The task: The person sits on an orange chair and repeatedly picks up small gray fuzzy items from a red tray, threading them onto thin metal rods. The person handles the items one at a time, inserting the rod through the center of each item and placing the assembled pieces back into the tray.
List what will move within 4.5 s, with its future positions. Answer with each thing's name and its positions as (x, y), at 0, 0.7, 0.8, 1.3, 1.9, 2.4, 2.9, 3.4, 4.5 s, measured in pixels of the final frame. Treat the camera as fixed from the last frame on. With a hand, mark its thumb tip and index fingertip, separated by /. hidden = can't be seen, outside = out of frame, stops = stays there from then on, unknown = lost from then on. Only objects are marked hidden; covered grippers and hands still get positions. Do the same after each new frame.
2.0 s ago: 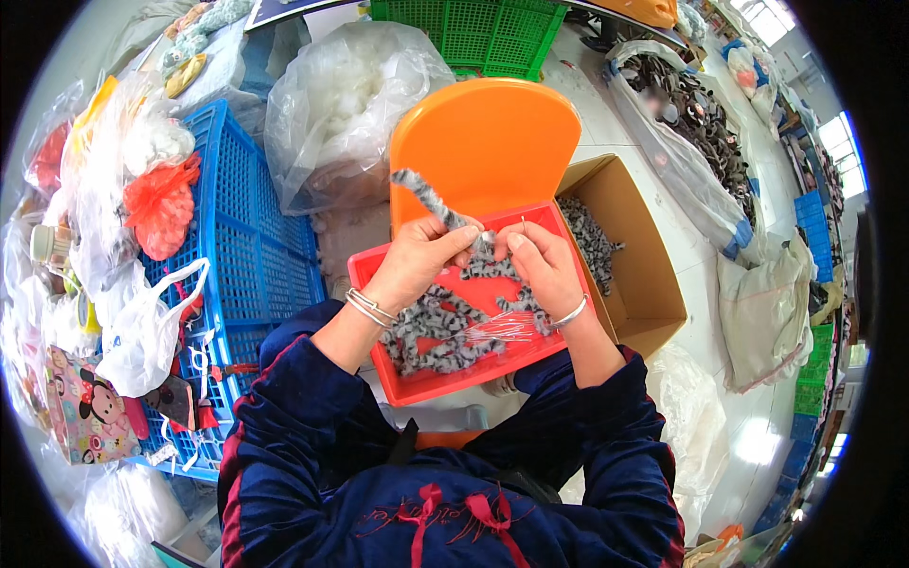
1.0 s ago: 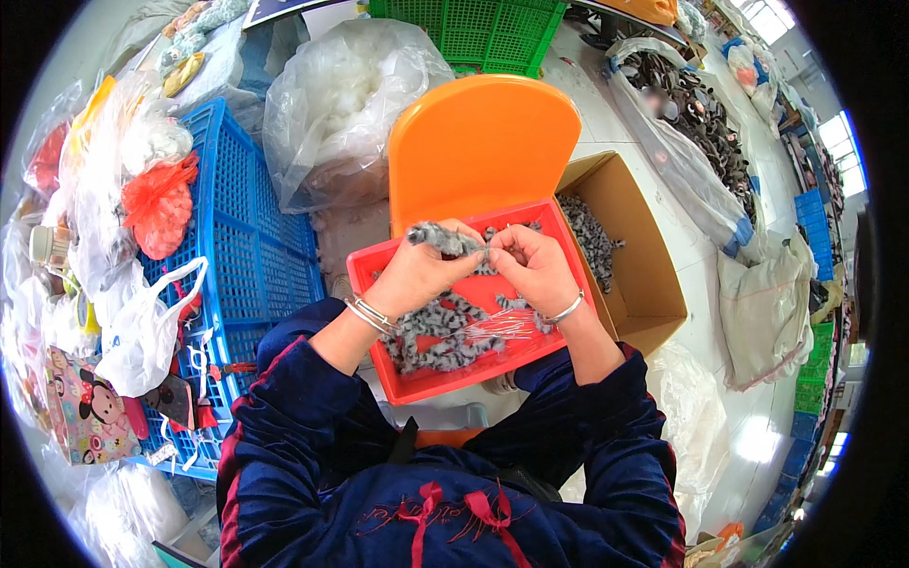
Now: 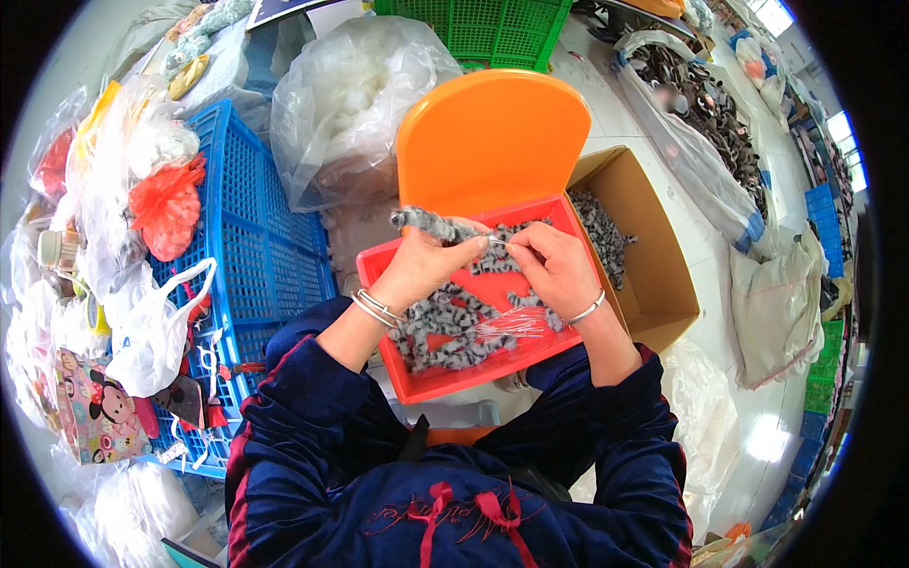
gray striped plush tail: (440, 227) (455, 240) (451, 239) (477, 205) (463, 208) (461, 212) (469, 214) (474, 218) (475, 203)
left hand: (485, 241)/(488, 236) (491, 261)/(494, 257) (493, 261)/(497, 258) (488, 245)/(484, 255) (481, 241)/(482, 250) (479, 236)/(481, 247) (481, 242)/(478, 254) (477, 243)/(474, 252) (488, 248)/(491, 255)
right hand: (515, 250)/(518, 247) (514, 266)/(516, 272) (513, 266)/(516, 279) (511, 254)/(513, 265) (518, 253)/(519, 261) (513, 252)/(516, 254) (523, 255)/(527, 257) (519, 258)/(525, 258) (510, 257)/(514, 255)

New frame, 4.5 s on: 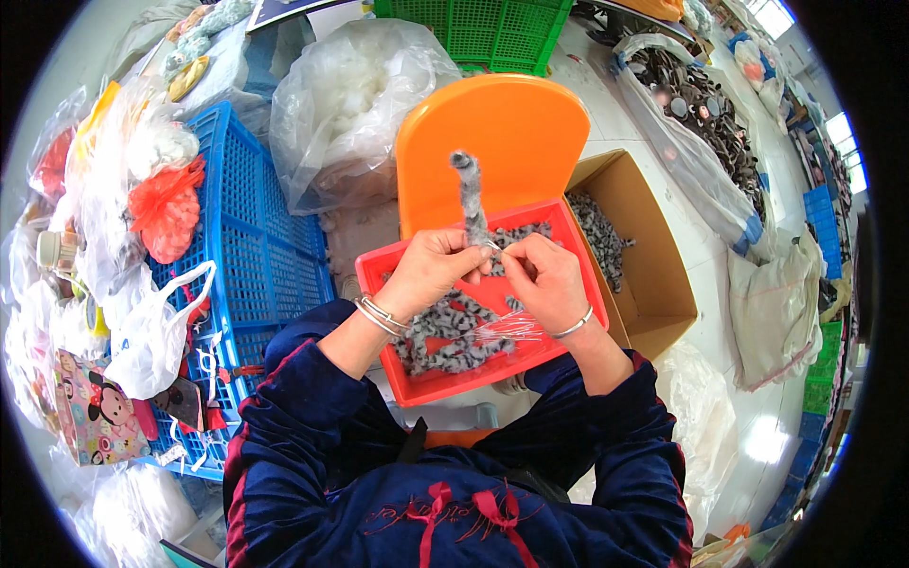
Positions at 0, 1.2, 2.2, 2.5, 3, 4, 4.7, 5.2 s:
gray striped plush tail: (473, 207) (457, 211) (452, 208) (458, 220) (444, 215) (452, 228) (448, 229) (464, 233)
left hand: (486, 252)/(489, 258) (477, 237)/(468, 244) (470, 230)/(467, 237) (487, 250)/(486, 258) (471, 227)/(473, 234) (489, 244)/(493, 248) (488, 251)/(490, 243) (478, 234)/(487, 235)

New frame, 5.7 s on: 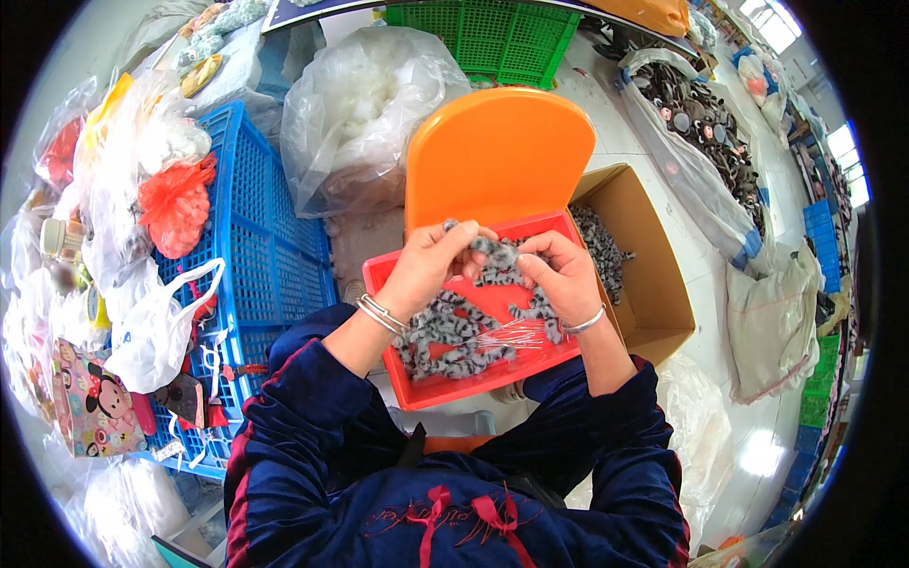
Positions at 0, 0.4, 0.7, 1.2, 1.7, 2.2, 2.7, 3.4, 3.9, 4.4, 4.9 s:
gray striped plush tail: (486, 247) (491, 242) (489, 238) (462, 233) (461, 231) (464, 225) (486, 272) (466, 238) (466, 238) (468, 239) (614, 199)
left hand: (476, 233)/(491, 241) (468, 223)/(481, 236) (466, 220)/(480, 230) (497, 243)/(498, 249) (498, 249)/(500, 248) (503, 248)/(502, 249) (508, 255)/(504, 252) (492, 229)/(519, 242) (497, 229)/(524, 246) (503, 233)/(530, 247) (494, 262)/(490, 255)
right hand: (521, 260)/(520, 254) (538, 252)/(534, 246) (540, 249)/(534, 245) (536, 242)/(525, 238) (520, 256)/(516, 257) (514, 260)/(515, 268) (513, 257)/(517, 268) (533, 242)/(504, 276) (536, 242)/(515, 276) (524, 255)/(524, 286) (644, 220)/(639, 247)

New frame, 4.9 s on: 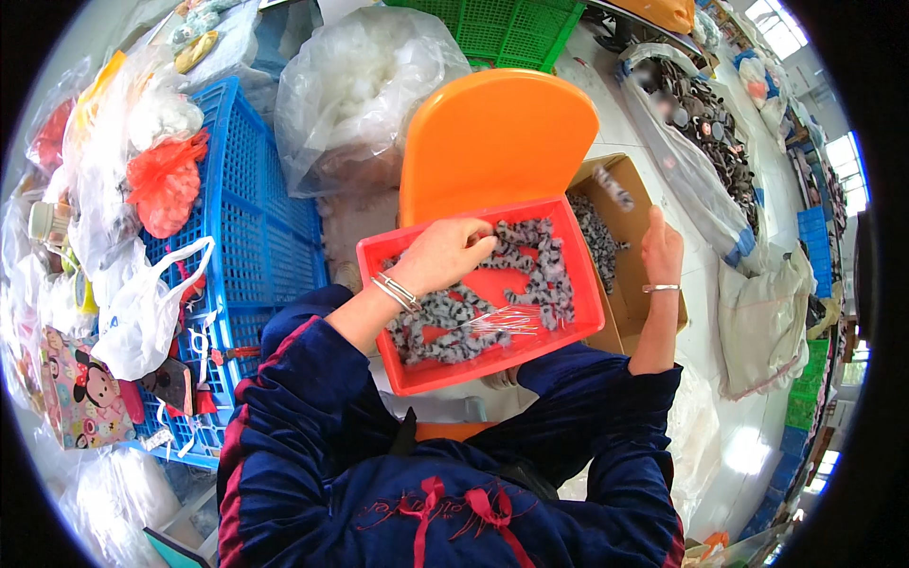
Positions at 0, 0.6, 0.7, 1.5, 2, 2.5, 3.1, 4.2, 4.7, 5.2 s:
gray striped plush tail: hidden hidden hidden (496, 293) (509, 260) (493, 245) (499, 231) (446, 205) (436, 206) (458, 210)
thin looped metal rod: hidden (476, 318) (490, 309) (524, 245) (550, 215) hidden hidden (541, 209) (527, 229) (521, 213)
left hand: (492, 245)/(488, 238) (484, 276)/(479, 270) (485, 270)/(479, 268) (485, 286)/(481, 271) (477, 254)/(482, 253) (460, 224)/(466, 218) (470, 239)/(478, 205) (482, 214)/(485, 219) (481, 219)/(485, 210) (496, 232)/(494, 247)
right hand: (644, 210)/(637, 237) (498, 319)/(498, 318) (510, 312)/(509, 313) (543, 271)/(542, 267) (548, 230)/(538, 226) (529, 261)/(519, 263) (525, 245)/(515, 235) (528, 223)/(517, 233) (527, 232)/(514, 207) (510, 244)/(508, 227)

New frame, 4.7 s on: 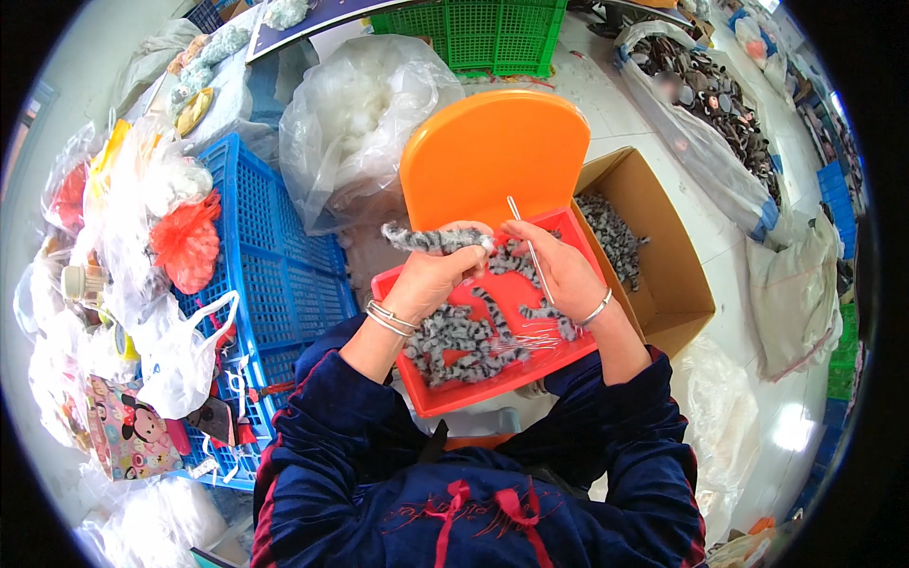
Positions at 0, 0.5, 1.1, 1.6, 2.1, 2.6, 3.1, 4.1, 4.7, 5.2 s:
gray striped plush tail: (438, 239) (458, 240) (464, 235) (436, 229) (441, 241) (448, 241) (451, 247) (454, 242) (449, 248) (445, 248)
thin looped metal rod: (530, 248) (520, 234) (519, 234) (543, 231) (512, 254) (510, 259) stops
left hand: (481, 246)/(486, 235) (497, 257)/(499, 271) (495, 258)/(498, 263) (472, 239)/(476, 237) (487, 248)/(485, 252) (488, 256)/(490, 253) (490, 261)/(494, 255) (492, 265)/(492, 265) (497, 265)/(493, 264) (491, 259)/(493, 255)
right hand: (530, 252)/(515, 229) (513, 267)/(509, 250) (514, 261)/(514, 260) (545, 246)/(538, 250) (531, 256)/(531, 253) (526, 262)/(530, 260) (525, 265)/(529, 265) (520, 272)/(519, 281) stops

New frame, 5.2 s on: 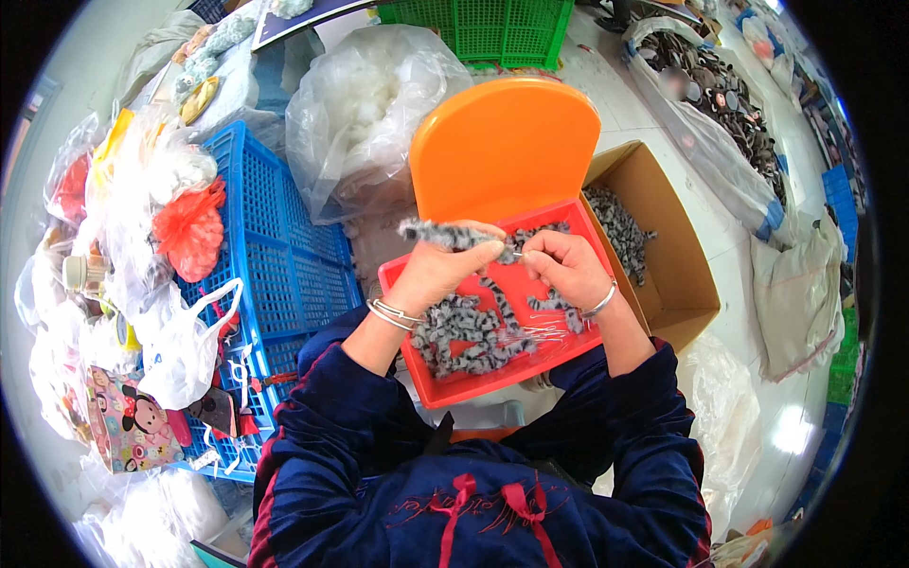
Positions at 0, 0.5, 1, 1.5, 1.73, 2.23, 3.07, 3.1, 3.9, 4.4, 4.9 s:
gray striped plush tail: (453, 237) (456, 234) (494, 230) (485, 218) (473, 226) (478, 232) (483, 236) (483, 236) (486, 238) (488, 239) (496, 235)
left hand: (499, 248)/(501, 245) (502, 254)/(497, 253) (509, 251)/(502, 251) (513, 246)/(508, 248) (512, 238)/(514, 243) (522, 243)/(523, 259) (526, 245)/(531, 258) (526, 246)/(531, 257) (531, 247)/(537, 253) (533, 245)/(538, 249) (531, 244)/(532, 241)
right hand: (526, 257)/(526, 265) (521, 261)/(528, 268) (529, 247)/(540, 253) (531, 250)/(537, 257) (554, 232)/(532, 257) (549, 233)/(535, 257) (549, 234)/(540, 265) (548, 233)/(540, 265) (549, 232)/(547, 265) (546, 233)/(534, 259) (553, 234)/(550, 261)

